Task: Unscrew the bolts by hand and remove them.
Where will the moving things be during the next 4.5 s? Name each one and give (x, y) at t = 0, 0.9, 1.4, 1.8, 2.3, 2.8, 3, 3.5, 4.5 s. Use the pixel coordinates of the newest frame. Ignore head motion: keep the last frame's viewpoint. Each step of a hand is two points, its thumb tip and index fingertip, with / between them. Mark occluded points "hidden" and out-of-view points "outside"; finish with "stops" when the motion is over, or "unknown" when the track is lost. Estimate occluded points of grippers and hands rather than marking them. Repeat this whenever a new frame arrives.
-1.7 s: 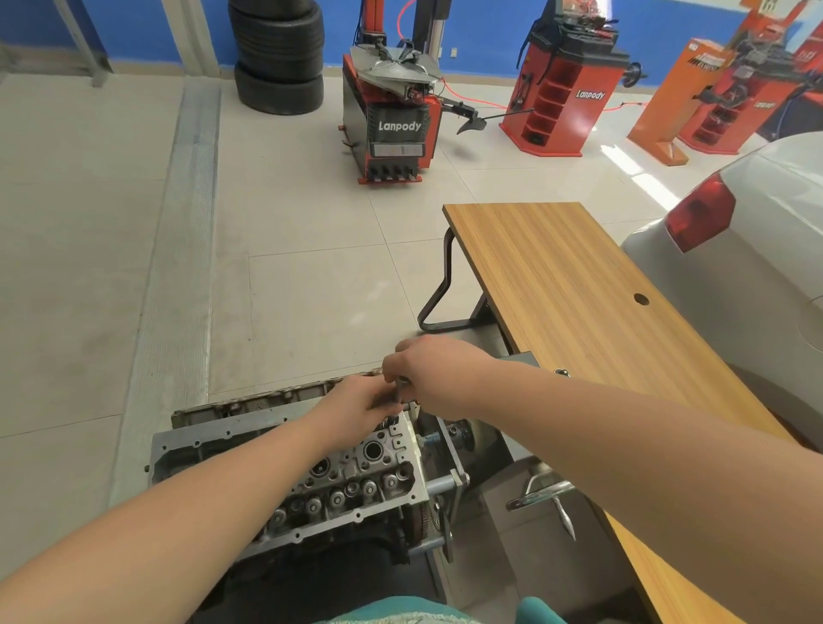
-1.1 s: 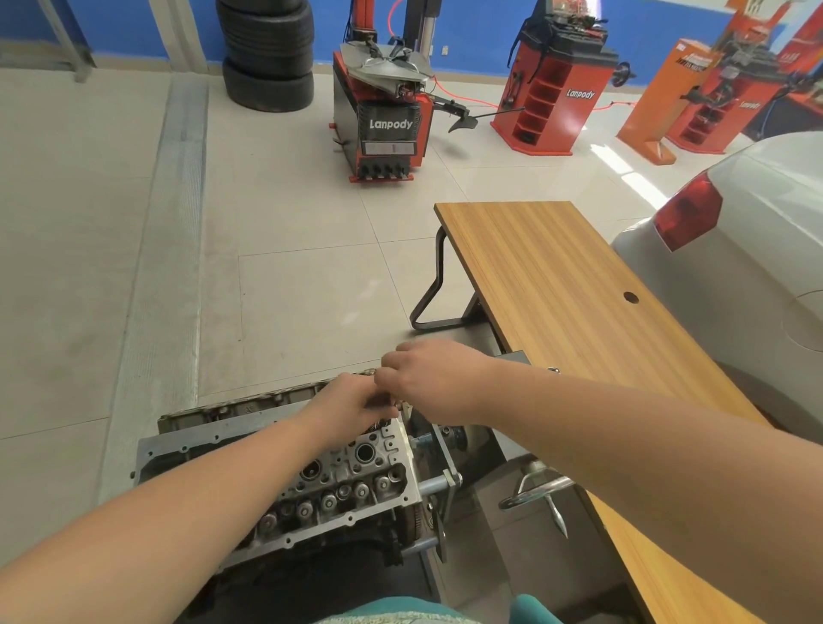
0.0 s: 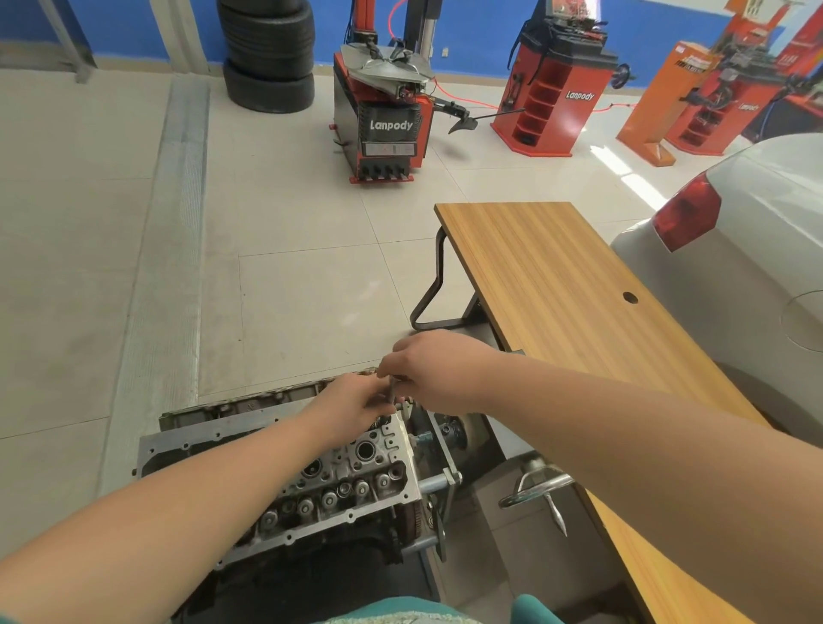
left hand: (388, 406)/(392, 403) (401, 405)/(410, 395) (400, 406)/(399, 398) (406, 407)/(406, 394) (404, 405)/(405, 392) (401, 406)/(399, 394) (390, 401)/(397, 404) (387, 400)/(390, 405) (392, 392)/(392, 396)
right hand: (392, 382)/(387, 373) (409, 373)/(398, 366) (405, 377)/(394, 369) (394, 364)/(411, 365) (391, 365)/(412, 366) (390, 367)/(410, 368) (419, 375)/(394, 376) (411, 380)/(382, 374) (405, 379)/(384, 374)

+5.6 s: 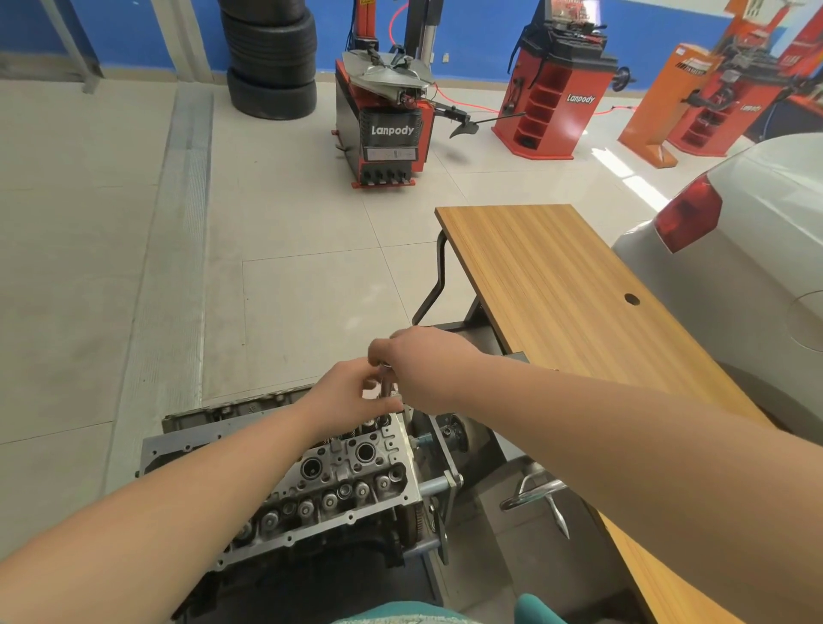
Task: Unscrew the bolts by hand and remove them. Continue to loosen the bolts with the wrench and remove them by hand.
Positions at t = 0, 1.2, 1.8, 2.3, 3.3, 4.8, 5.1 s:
chrome socket extension bar: (386, 382) (382, 391) (395, 384) (356, 396) (334, 402) (307, 399) (307, 399)
ratchet wrench with red and black handle: hidden (546, 382) (546, 382) (546, 382) (546, 382) (577, 399) (574, 401)
left hand: (400, 404)/(399, 390) (360, 410)/(372, 412) (371, 419)/(384, 422) (302, 405)/(314, 404) (337, 416)/(345, 413) (340, 392)/(349, 388) (342, 393)/(352, 388)
right hand: (401, 377)/(385, 366) (393, 379)/(379, 369) (399, 346)/(395, 343) (349, 363)/(353, 358) (330, 387)/(349, 379) (570, 401)/(569, 392) (568, 404)/(570, 396)

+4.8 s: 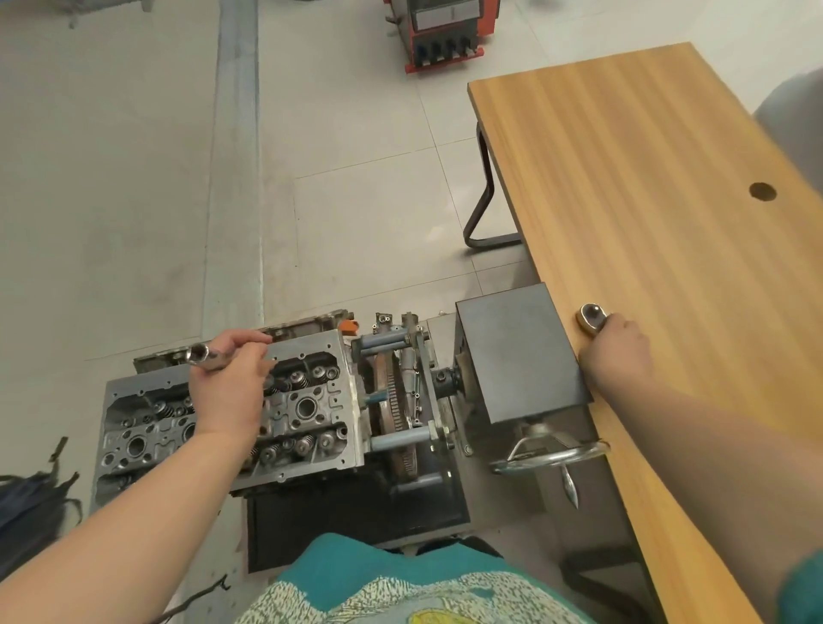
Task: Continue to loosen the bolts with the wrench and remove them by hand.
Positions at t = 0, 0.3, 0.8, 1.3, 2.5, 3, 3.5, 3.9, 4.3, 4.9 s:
chrome socket extension bar: (208, 358) (205, 359) (220, 360) (238, 354) (264, 348) hidden hidden hidden hidden hidden
ratchet wrench with red and black handle: (613, 347) (614, 348) (589, 339) (213, 402) (235, 380) (258, 369) (279, 374) (277, 368) (207, 289) (62, 328)
left hand: (259, 347)/(268, 342) (260, 348)/(269, 343) (262, 352)/(273, 343) (262, 359)/(269, 357) (277, 354)/(273, 364) (215, 369)/(234, 338) (231, 364)/(204, 359) (230, 368)/(197, 366) (237, 358)/(224, 339) (228, 374)/(222, 357)
right hand: (607, 348)/(610, 335) (607, 350)/(614, 338) (556, 268)/(557, 297) (204, 316)/(250, 363) (241, 366)/(241, 341) (242, 349)/(263, 335) (272, 344)/(267, 332) (264, 343)/(256, 323) (226, 312)/(234, 304) (136, 303)/(91, 296)

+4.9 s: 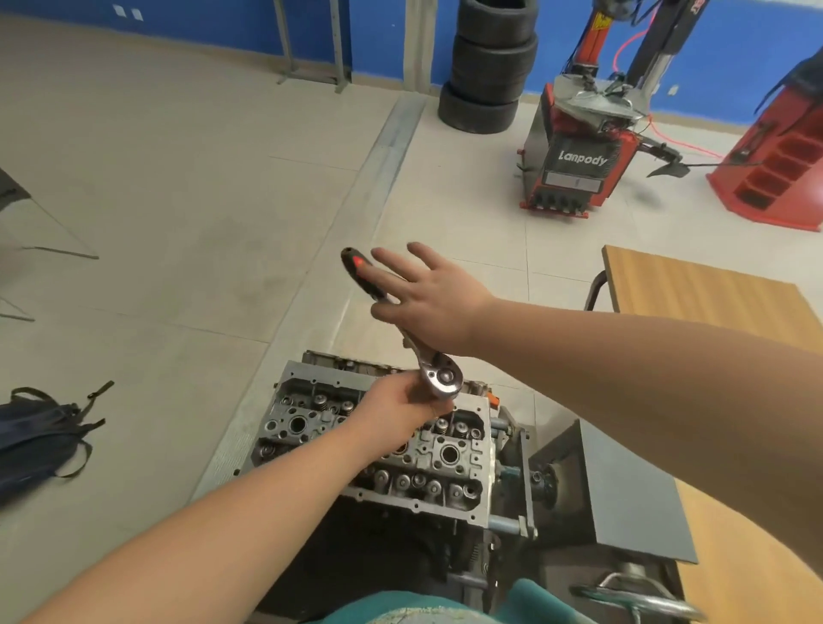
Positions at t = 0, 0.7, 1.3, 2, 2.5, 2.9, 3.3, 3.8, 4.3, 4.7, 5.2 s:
ratchet wrench with red and black handle: (403, 324) (510, 406) (515, 345) (620, 411) (636, 471) (633, 473) (643, 485) (643, 485) (643, 485) (643, 485) hidden
left hand: (452, 400)/(451, 385) (457, 383)/(468, 372) (449, 401)/(456, 383) (458, 399)/(465, 382) (455, 396)/(457, 385) (458, 396)/(462, 387) (449, 397)/(456, 385) (435, 397)/(450, 396) (443, 402)/(450, 404) (440, 402)/(450, 394) (441, 409)/(441, 409)
right hand: (410, 321)/(382, 304) (449, 349)/(467, 392) (429, 371)/(468, 379) (582, 387)/(574, 374) (633, 456)/(625, 441) (596, 458)/(614, 439) (558, 422)/(561, 405) (455, 390)/(440, 374) (460, 397)/(435, 391) (449, 386)/(440, 382) (443, 393)/(422, 385)

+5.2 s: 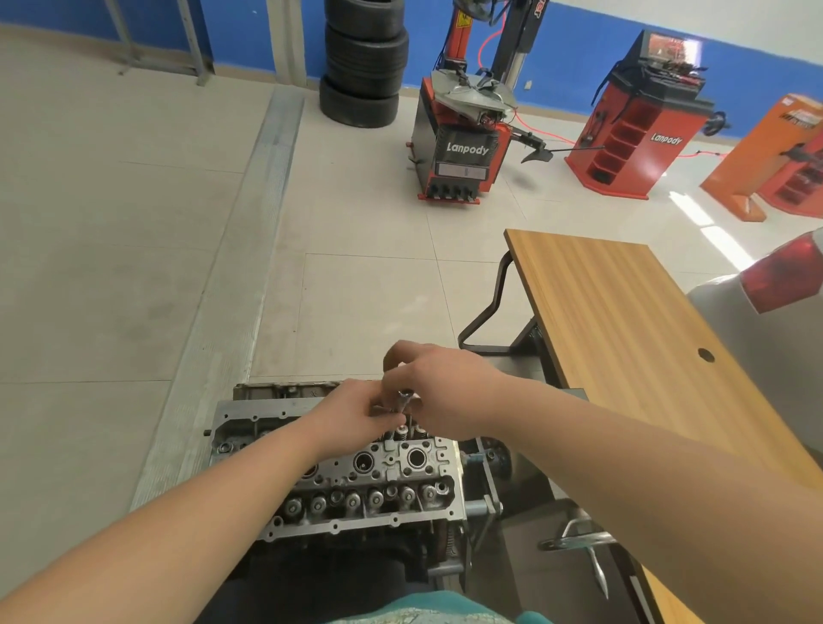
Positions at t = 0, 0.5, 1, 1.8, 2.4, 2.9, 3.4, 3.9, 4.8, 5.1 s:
chrome socket extension bar: (403, 399) (404, 393) (401, 388) (402, 385) (408, 384) (397, 386) (411, 387) (404, 381) (399, 399) (398, 398)
left hand: (404, 417)/(407, 419) (397, 412)/(406, 411) (412, 419)/(409, 397) (411, 416)/(411, 397) (407, 413)/(409, 405) (414, 422)/(404, 406) (399, 417)/(400, 413) (410, 422)/(399, 407) (403, 429)/(407, 412) (402, 435)/(404, 411)
right hand: (411, 404)/(386, 400) (385, 409)/(377, 392) (394, 393)/(406, 381) (407, 382)/(401, 377) (387, 398)/(386, 377) (397, 383)/(392, 379) (406, 394)/(393, 398) (386, 393)/(387, 376) (414, 392)/(387, 386) (408, 388)/(406, 386)

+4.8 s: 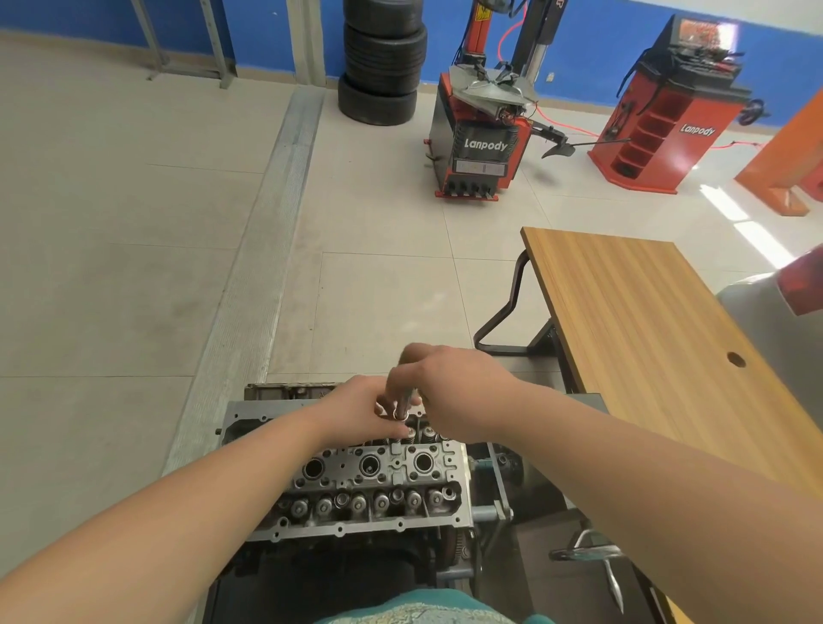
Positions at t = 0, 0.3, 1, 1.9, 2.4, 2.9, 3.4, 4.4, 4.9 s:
chrome socket extension bar: (404, 404) (403, 403) (406, 408) (354, 398) (340, 412) (342, 398) (341, 399) (324, 407) (324, 408)
ratchet wrench with red and black handle: hidden hidden (545, 426) (545, 426) (545, 426) (545, 426) (545, 426) (592, 436) (595, 454)
left hand: (409, 434)/(412, 417) (408, 440)/(410, 416) (390, 452)/(390, 434) (337, 397)/(352, 391) (327, 407)/(341, 394) (338, 422)/(353, 415) (336, 422)/(356, 414) (340, 418)/(347, 413) (342, 414)/(352, 412)
right hand: (418, 398)/(390, 391) (412, 394)/(410, 391) (420, 397)/(405, 384) (353, 376)/(357, 363) (336, 399)/(337, 391) (324, 402)/(345, 392) (329, 403)/(340, 392) (576, 435)/(581, 415) (556, 437)/(556, 431)

